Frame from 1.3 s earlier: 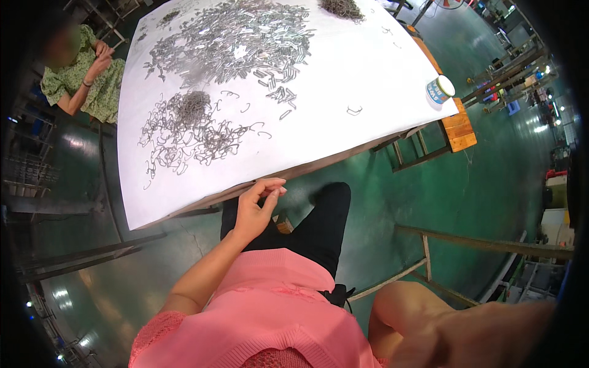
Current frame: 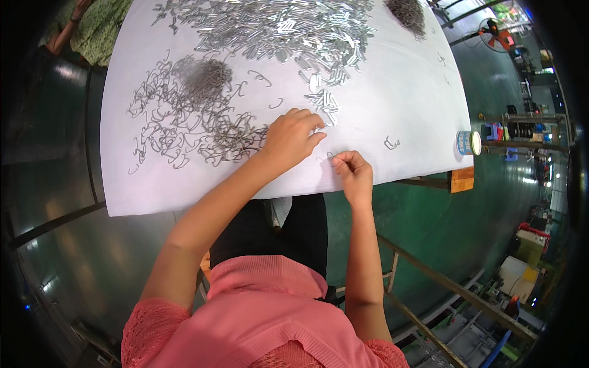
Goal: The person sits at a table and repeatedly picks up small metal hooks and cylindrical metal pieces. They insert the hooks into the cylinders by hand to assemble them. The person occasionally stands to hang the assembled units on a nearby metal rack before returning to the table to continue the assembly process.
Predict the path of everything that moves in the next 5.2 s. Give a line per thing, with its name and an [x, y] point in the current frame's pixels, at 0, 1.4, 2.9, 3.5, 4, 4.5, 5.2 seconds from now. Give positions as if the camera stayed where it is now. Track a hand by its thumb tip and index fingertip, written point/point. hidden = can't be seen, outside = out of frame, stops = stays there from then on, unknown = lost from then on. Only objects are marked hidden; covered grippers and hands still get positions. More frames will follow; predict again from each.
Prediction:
bunch of assembled metal hooks and links: [332, 157] [356, 159] [284, 140] [204, 142] [260, 158] [271, 168] [332, 199]
curved wire hook: hidden hidden hidden hidden [266, 82] [283, 128] [349, 195]
left hand: [316, 133]/[315, 126] [330, 109]/[333, 98] [277, 142]/[273, 134] [206, 149]/[201, 141] [257, 164]/[255, 154] [269, 174]/[267, 162] [309, 173]/[313, 158]
right hand: [334, 159]/[335, 159] [360, 159]/[358, 157] [290, 145]/[295, 140] [275, 87]/[281, 85] [274, 84]/[278, 81] [286, 133]/[289, 127] [346, 205]/[357, 206]

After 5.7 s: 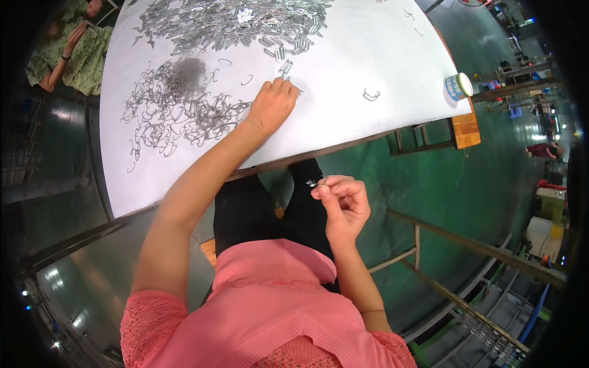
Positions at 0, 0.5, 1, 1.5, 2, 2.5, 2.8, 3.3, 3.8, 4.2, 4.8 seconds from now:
bunch of assembled metal hooks and links: [313, 184] [305, 187] [296, 178] [286, 185] [280, 184] [286, 179] [303, 177] [314, 177] [307, 178] [307, 185] [304, 186]
curved wire hook: hidden hidden hidden hidden hidden [299, 144] [320, 172] [325, 171] hidden hidden hidden
left hand: [290, 99]/[289, 96] [300, 172]/[301, 171] [291, 185]/[290, 180] [283, 191]/[281, 185] [277, 188]/[276, 184] [284, 182]/[285, 176] [296, 181]/[296, 175] [304, 182]/[307, 174] [279, 83]/[273, 80] [283, 101]/[283, 95] [302, 181]/[302, 174]
right hand: [322, 189]/[334, 190] [310, 194]/[318, 193] [314, 160]/[318, 156] [232, 65]/[239, 62] [239, 79]/[242, 71] [301, 151]/[311, 134] [321, 181]/[335, 165] [324, 178]/[340, 173] [318, 187]/[333, 184] [309, 190]/[320, 186] [304, 191]/[315, 188]

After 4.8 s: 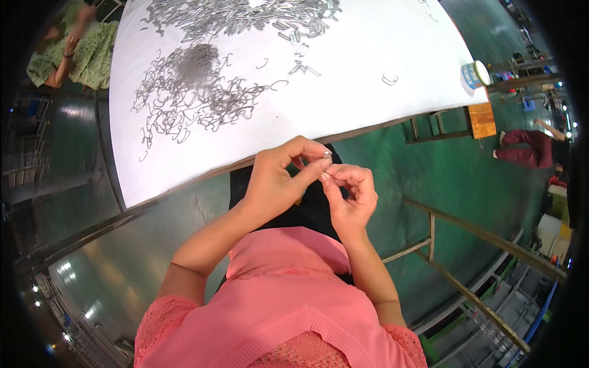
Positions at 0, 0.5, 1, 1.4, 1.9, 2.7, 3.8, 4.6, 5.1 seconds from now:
bunch of assembled metal hooks and links: [325, 170] [309, 167] [299, 175] [298, 177] [302, 180] [301, 182] [307, 171] [315, 161] [321, 163]
left hand: [324, 165]/[323, 157] [305, 174]/[306, 166] [297, 180]/[294, 173] [297, 181]/[294, 175] [299, 186]/[296, 178] [300, 186]/[297, 179] [304, 176]/[304, 169] [310, 168]/[311, 159] [319, 167]/[321, 146]
right hand: [324, 176]/[336, 173] [315, 119]/[310, 115] [280, 81]/[258, 81] [288, 85]/[266, 85] [287, 84]/[285, 80] [298, 71]/[291, 70] [277, 72]/[280, 69] [336, 154]/[334, 152] [336, 161]/[337, 159]

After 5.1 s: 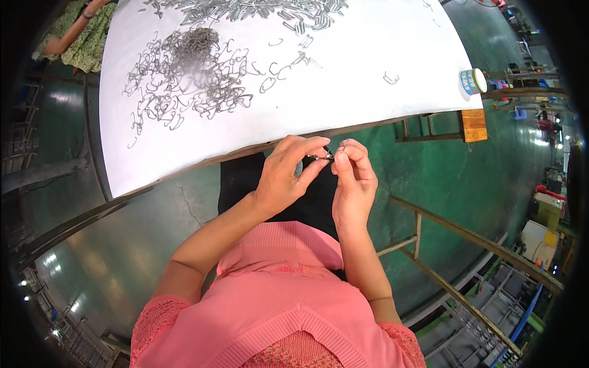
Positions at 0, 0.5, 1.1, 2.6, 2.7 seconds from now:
bunch of assembled metal hooks and links: [321, 157] [325, 156] [322, 159] [310, 155] [309, 154]
left hand: [319, 161]/[323, 140] [300, 65]/[294, 58] [323, 146]/[322, 143] [305, 162]/[305, 154] [305, 161]/[305, 153]
right hand: [337, 155]/[338, 153] [333, 163]/[336, 159] [322, 163]/[327, 160] [310, 86]/[308, 85] [311, 90]/[308, 89]

